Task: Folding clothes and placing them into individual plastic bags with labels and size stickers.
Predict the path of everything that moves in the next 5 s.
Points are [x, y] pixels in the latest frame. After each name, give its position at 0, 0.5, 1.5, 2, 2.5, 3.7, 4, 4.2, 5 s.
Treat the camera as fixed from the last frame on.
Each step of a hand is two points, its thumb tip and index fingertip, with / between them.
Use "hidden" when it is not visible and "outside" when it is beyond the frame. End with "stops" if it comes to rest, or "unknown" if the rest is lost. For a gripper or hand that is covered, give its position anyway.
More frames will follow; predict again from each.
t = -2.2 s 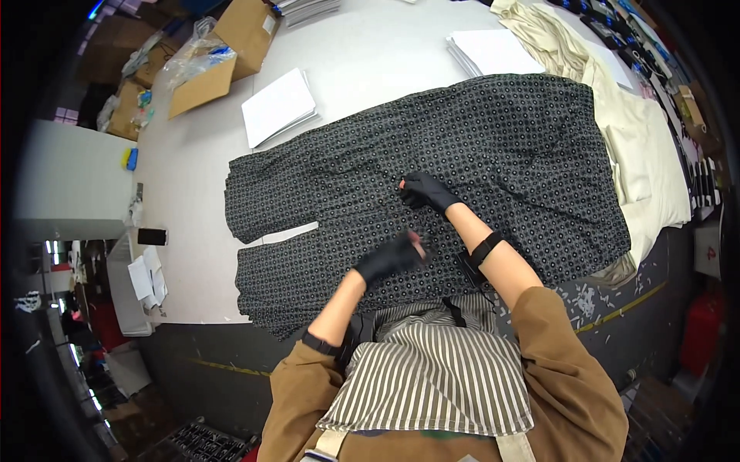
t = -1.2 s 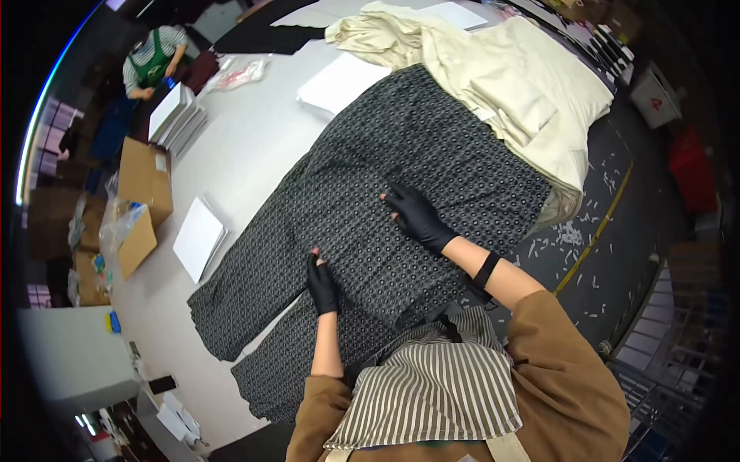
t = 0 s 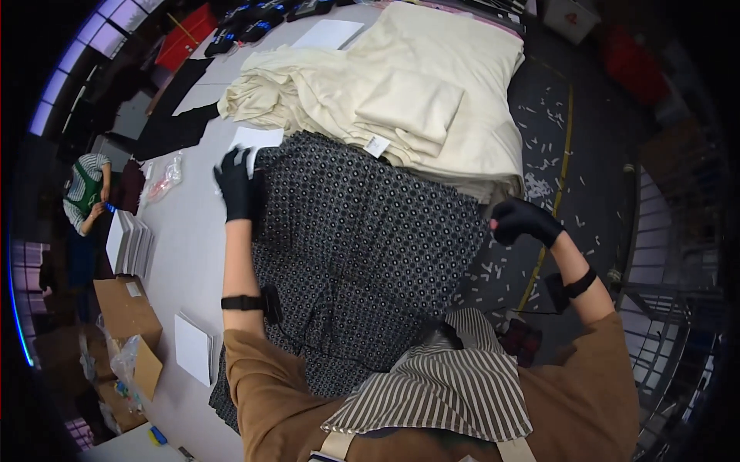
dark patterned pants: [353, 254] [340, 259] [308, 265] [313, 272] [303, 259] [300, 265] [308, 259] [312, 249] [313, 257]
white tissue paper sheet: [257, 144] [257, 144] [257, 144] [257, 144] [239, 160] [242, 166] [324, 116] [390, 122] [402, 114]
left hand: [246, 177]/[238, 167] [231, 208]/[257, 199] [345, 218]/[332, 204] [303, 283]/[289, 277] [368, 212]/[334, 215] [371, 214]/[334, 220] [354, 222]/[315, 215] [349, 226]/[315, 210] [345, 226]/[310, 217]
right hand: [487, 236]/[480, 237] [450, 306]/[434, 294] [326, 215]/[315, 200] [351, 203]/[320, 189] [259, 139]/[247, 135] [242, 144]/[240, 144] [363, 99]/[360, 95] [428, 101]/[426, 97] [363, 95]/[361, 92]

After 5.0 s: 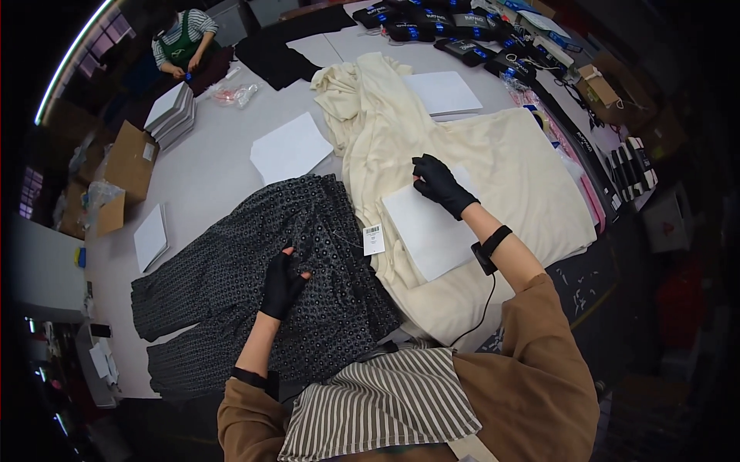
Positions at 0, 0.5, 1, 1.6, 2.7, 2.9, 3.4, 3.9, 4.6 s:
dark patterned pants: [266, 277] [269, 281] [258, 291] [250, 291] [442, 220] [435, 224] [425, 228] [434, 223] [382, 245]
white tissue paper sheet: [435, 225] [448, 219] [448, 219] [448, 219] hidden hidden hidden hidden hidden
left hand: [306, 275]/[289, 247] [302, 278]/[297, 254] [308, 268]/[306, 251] [288, 261]/[267, 247] [430, 209]/[420, 193] [437, 211]/[422, 194] [440, 206]/[425, 191] [376, 211]/[372, 202] [356, 242]/[325, 223]
right hand: [418, 184]/[418, 180] [371, 211]/[380, 205] [355, 216]/[357, 204] [308, 286]/[292, 252] [449, 214]/[447, 195] [467, 196]/[455, 188] [455, 211]/[466, 188] [459, 209]/[464, 192] [521, 178]/[513, 169]

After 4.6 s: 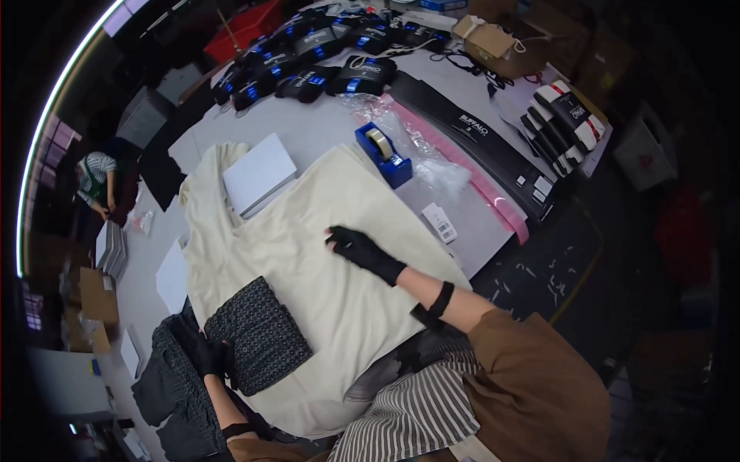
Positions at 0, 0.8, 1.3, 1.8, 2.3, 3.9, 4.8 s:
red size sticker strip: hidden [461, 161] [361, 255] [226, 283] [248, 290] [263, 299] [252, 321]
left hand: [224, 345]/[203, 333] [239, 312]/[216, 296] [319, 263]/[307, 240] [202, 312]/[200, 307] [222, 316]/[227, 314] [204, 367]/[201, 359] [220, 339]/[221, 335]
right hand: [334, 252]/[331, 238] [491, 172]/[493, 167] [333, 248]/[332, 242] [260, 263]/[265, 262] [277, 265]/[281, 270] [240, 299]/[246, 300] [234, 330]/[230, 329]

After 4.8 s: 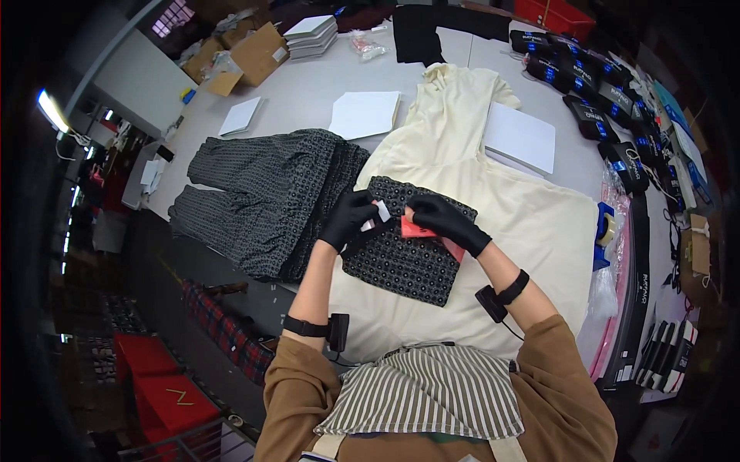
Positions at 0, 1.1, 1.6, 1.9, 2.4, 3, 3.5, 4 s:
red size sticker strip: [425, 232] [362, 224] [415, 227] [395, 229] [410, 244] [408, 227] [400, 236] [404, 230]
left hand: [379, 212]/[380, 209] [340, 219]/[341, 220] [327, 267]/[321, 247] [350, 202]/[343, 198] [332, 208]/[330, 209] [354, 212]/[356, 209] [359, 212]/[364, 219] [414, 235]/[411, 237]
right hand: [406, 222]/[398, 215] [367, 227]/[364, 222] [375, 207]/[372, 208] [361, 195]/[360, 190] [346, 236]/[344, 233] [406, 230]/[413, 222] [381, 222]/[381, 222] [390, 229]/[383, 226]

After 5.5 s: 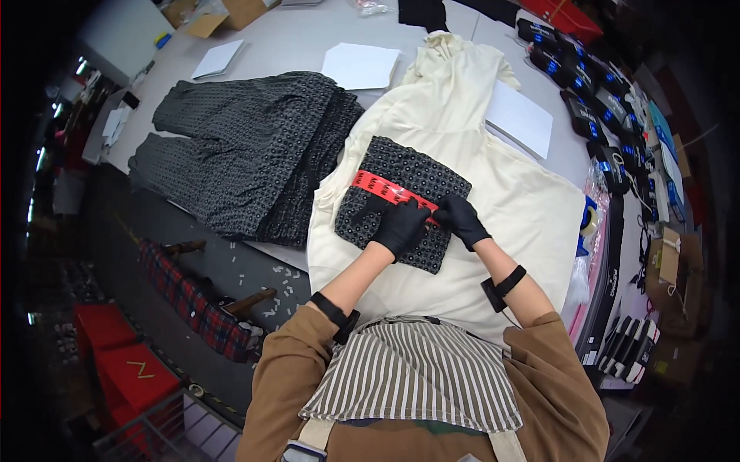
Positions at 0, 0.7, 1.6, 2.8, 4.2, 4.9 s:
dark patterned pants: [402, 202] [402, 204] [398, 211] [511, 279] hidden [528, 296]
red size sticker strip: hidden hidden hidden [530, 218] [499, 261] [494, 261]
folded cream shirt: hidden hidden hidden [521, 234] [490, 260] [490, 262]
left hand: [424, 227]/[419, 219] [381, 214]/[387, 202] [367, 199]/[358, 188] [525, 186]/[518, 181] [491, 245]/[493, 248] [480, 234]/[490, 236]
right hand: [435, 214]/[439, 214] [397, 186]/[404, 189] [382, 169]/[372, 159] [520, 290]/[525, 264] [507, 221]/[505, 223] [506, 223]/[506, 225]

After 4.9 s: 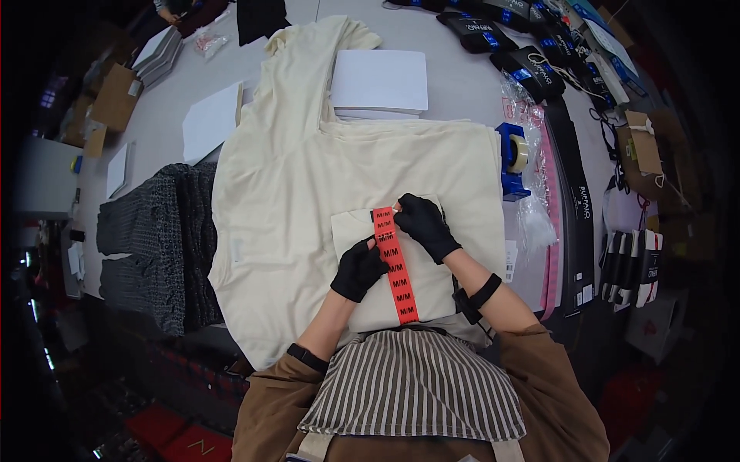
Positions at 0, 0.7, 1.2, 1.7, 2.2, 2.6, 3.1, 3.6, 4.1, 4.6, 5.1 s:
dark patterned pants: [454, 289] [454, 289] [454, 289] [454, 289] [453, 281] [453, 249] [451, 212] [457, 226] stops
red size sticker strip: [393, 264] [392, 264] [396, 264] [396, 261] [391, 251] [408, 229] [402, 220] [406, 207] stops
folded cream shirt: [391, 266] [390, 266] [391, 264] [393, 261] [387, 257] [398, 232] [392, 217] [404, 218] stops
black branded paper band: [576, 206] [576, 206] [576, 206] [576, 206] [576, 206] [576, 206] [576, 206] [571, 200] [581, 188] [501, 286] [361, 317]
left hand: [367, 240]/[383, 235] [369, 242]/[388, 233] [383, 242]/[389, 239] [407, 217]/[404, 208] [350, 246]/[333, 227] [360, 231]/[352, 212] [336, 241]/[340, 250] [345, 243]/[339, 220] [424, 227]/[422, 192] [469, 261]/[472, 254] [343, 311]/[341, 300]
right hand: [397, 212]/[401, 211] [393, 214]/[398, 213] [428, 221]/[422, 216] [419, 208]/[418, 202] [418, 218]/[419, 202] [443, 236]/[452, 223] [427, 249]/[433, 251] [578, 222]/[585, 221] [595, 209]/[597, 202] [544, 298]/[537, 290] [366, 333]/[348, 315]

